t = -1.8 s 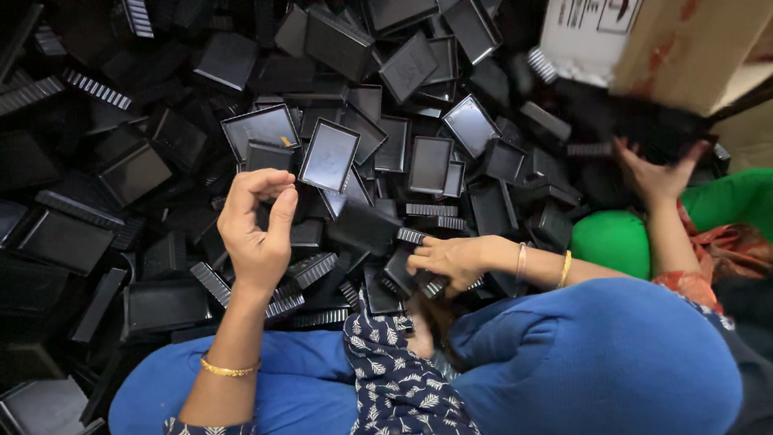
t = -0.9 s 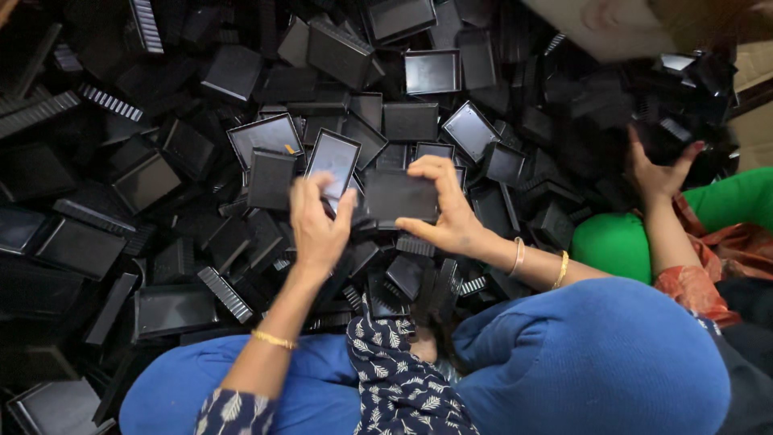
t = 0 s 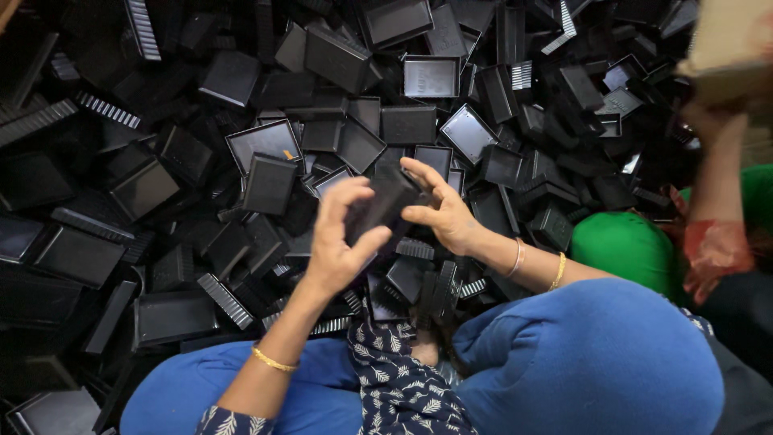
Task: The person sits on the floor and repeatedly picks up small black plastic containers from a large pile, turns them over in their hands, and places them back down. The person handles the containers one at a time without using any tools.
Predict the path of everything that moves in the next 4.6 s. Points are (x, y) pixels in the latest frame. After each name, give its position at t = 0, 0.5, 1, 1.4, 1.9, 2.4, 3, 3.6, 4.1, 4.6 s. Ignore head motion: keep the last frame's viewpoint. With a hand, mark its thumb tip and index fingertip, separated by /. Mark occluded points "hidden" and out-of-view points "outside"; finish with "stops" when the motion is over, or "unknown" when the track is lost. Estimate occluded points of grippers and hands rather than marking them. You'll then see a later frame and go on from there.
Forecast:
black plastic container lid: (391, 205) (402, 214) (389, 211) (378, 225) (382, 233) (383, 233) (383, 234) (382, 239) (388, 243) (398, 264)
black ribbed container base: (379, 208) (392, 217) (390, 203) (380, 222) (383, 230) (384, 231) (384, 232) (383, 237) (388, 241) (399, 264)
left hand: (389, 235)/(372, 194) (397, 257)/(391, 204) (378, 231)/(367, 205) (348, 211)/(348, 196) (356, 217)/(358, 207) (357, 219)/(359, 208) (359, 218)/(361, 208) (359, 219)/(360, 208) (344, 210)/(345, 199) (330, 201)/(328, 191)
right hand: (405, 216)/(402, 162) (406, 235)/(404, 163) (412, 211)/(405, 192) (406, 223)/(396, 208) (402, 229)/(391, 215) (401, 229)/(390, 215) (400, 230)/(390, 216) (399, 235)/(392, 224) (399, 237)/(391, 220) (400, 247)/(391, 229)

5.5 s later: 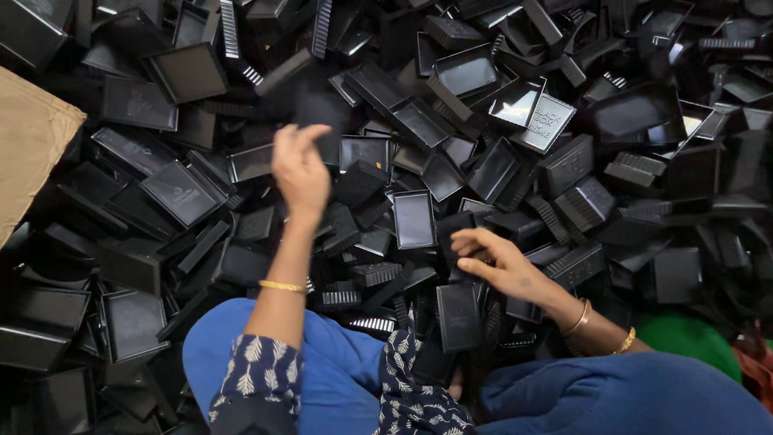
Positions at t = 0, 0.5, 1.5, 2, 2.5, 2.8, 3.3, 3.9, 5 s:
black plastic container lid: (457, 236) (478, 231) (415, 191) (398, 173) (394, 193) (443, 194) (493, 224) (503, 212) (499, 217)
black ribbed container base: hidden hidden hidden hidden hidden hidden hidden (476, 171) (453, 168)
white and brown cardboard box: hidden (554, 77) (623, 61) (652, 54) (610, 58) (555, 63) stops
left hand: (312, 141)/(321, 126) (453, 237)/(456, 205) (386, 185)/(386, 167) (382, 179)/(374, 154) (381, 194)/(376, 166) (427, 221)/(424, 196) (352, 160)/(335, 131) (461, 184)/(457, 178) (458, 219)/(437, 154)
right hand: (462, 264)/(453, 239) (482, 254)/(473, 225) unknown

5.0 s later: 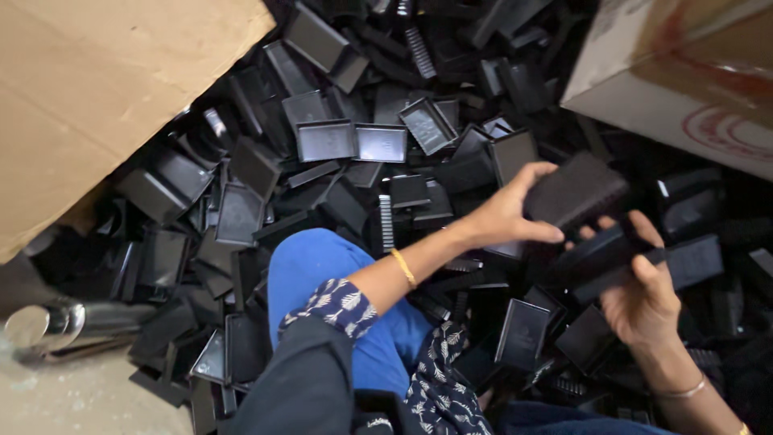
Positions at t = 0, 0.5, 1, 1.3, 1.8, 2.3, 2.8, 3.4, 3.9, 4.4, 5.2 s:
black plastic container lid: (604, 260) (614, 261) (620, 259) (597, 256) hidden hidden hidden hidden hidden hidden hidden
black ribbed container base: (575, 193) (600, 248) (616, 251) (601, 247) hidden hidden hidden hidden hidden hidden hidden
black ribbed container base: (429, 126) (429, 126) (429, 126) (429, 126) (425, 123) (595, 242) (600, 259) (593, 270) (565, 276) (605, 248) (596, 243)
black plastic container lid: hidden hidden hidden hidden hidden hidden hidden hidden (544, 253) (566, 229) (578, 250)
glossy black plastic tray: (382, 143) (382, 143) (382, 143) (382, 143) (382, 143) (382, 143) (375, 147) (366, 139) (358, 131) stops
left hand: (559, 244)/(562, 173) (566, 293)/(600, 232) (575, 284)/(587, 227) (560, 260)/(567, 226) (427, 158)/(431, 137) (534, 243)/(542, 229) (423, 165)/(440, 116) (325, 99)/(316, 86) (546, 244)/(563, 213) (550, 286)/(567, 234) (548, 261)/(552, 206)
right hand: (635, 264)/(632, 218) (614, 282)/(656, 220) (656, 255)/(643, 217) (615, 266)/(622, 244) (707, 177)/(771, 151) (616, 239)/(590, 218) (629, 246)/(608, 221) (613, 252)/(594, 226) (575, 277)/(570, 230) (564, 278)/(613, 224) (606, 263)/(627, 236)

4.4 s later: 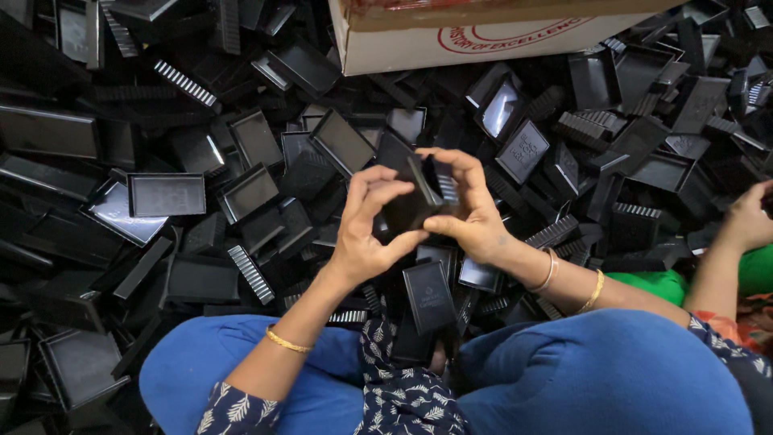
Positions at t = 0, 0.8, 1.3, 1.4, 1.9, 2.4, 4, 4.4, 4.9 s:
black plastic container lid: (405, 184) (422, 197) hidden hidden hidden hidden hidden hidden hidden
black plastic container half: (500, 109) (500, 109) (506, 111) (508, 112) (514, 114) (422, 210) hidden hidden hidden
black plastic container half: hidden hidden (470, 200) (470, 200) (470, 200) (470, 200) (470, 200) (464, 209) (426, 212)
black plastic container half: hidden hidden hidden hidden hidden hidden (356, 159) (357, 158) (397, 161)
left hand: (422, 239)/(406, 188) (406, 221)/(377, 172) (379, 215)/(379, 166) (375, 220)/(379, 166) (366, 228)/(402, 200) (372, 189)/(366, 181) (371, 184)/(344, 136) (383, 181)/(356, 131) (396, 193)/(363, 157)
right hand: (426, 228)/(437, 157) (451, 195)/(452, 162) unknown

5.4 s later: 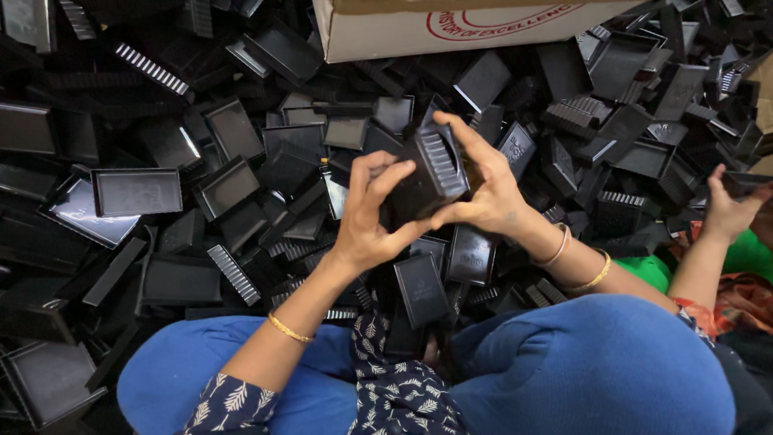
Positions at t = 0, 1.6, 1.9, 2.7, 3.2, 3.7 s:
black ribbed container base: hidden hidden (382, 207) (348, 140) (305, 137) (408, 174)
black plastic container lid: (425, 121) (425, 121) (429, 127) (419, 145) (404, 131) (404, 131)
left hand: (426, 224)/(408, 164) (400, 211)/(386, 194) (400, 216)/(382, 200) (370, 168)/(332, 150) (336, 157)/(295, 139) (423, 207)/(392, 166)
right hand: (432, 229)/(439, 118) (510, 89)/(514, 68) (437, 155)/(403, 124) (450, 109)/(451, 98) (423, 216)/(411, 200) (433, 171)/(429, 144)

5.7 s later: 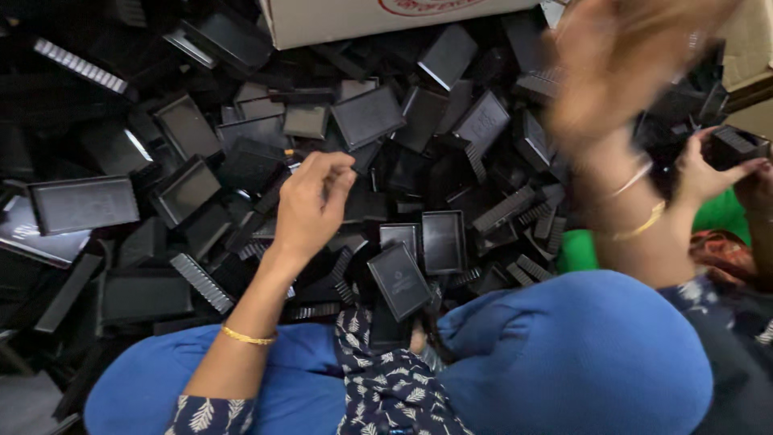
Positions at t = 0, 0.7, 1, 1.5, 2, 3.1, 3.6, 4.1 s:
black plastic container lid: (400, 280) (400, 280) (400, 280) (396, 194) hidden hidden hidden hidden
black ribbed container base: (400, 280) (400, 280) (400, 280) (396, 194) hidden hidden hidden hidden
black ribbed container base: hidden (397, 194) (288, 127) (338, 152) (271, 138) (388, 181) (388, 172) hidden
black plastic container lid: hidden hidden hidden hidden hidden (413, 170) (392, 179) hidden
left hand: (349, 173)/(347, 160) (400, 232)/(381, 181) (326, 157)/(277, 119) (354, 180)/(318, 124) (305, 163)/(259, 123) (403, 229)/(382, 167) (389, 199)/(369, 156) (299, 127)/(289, 108)

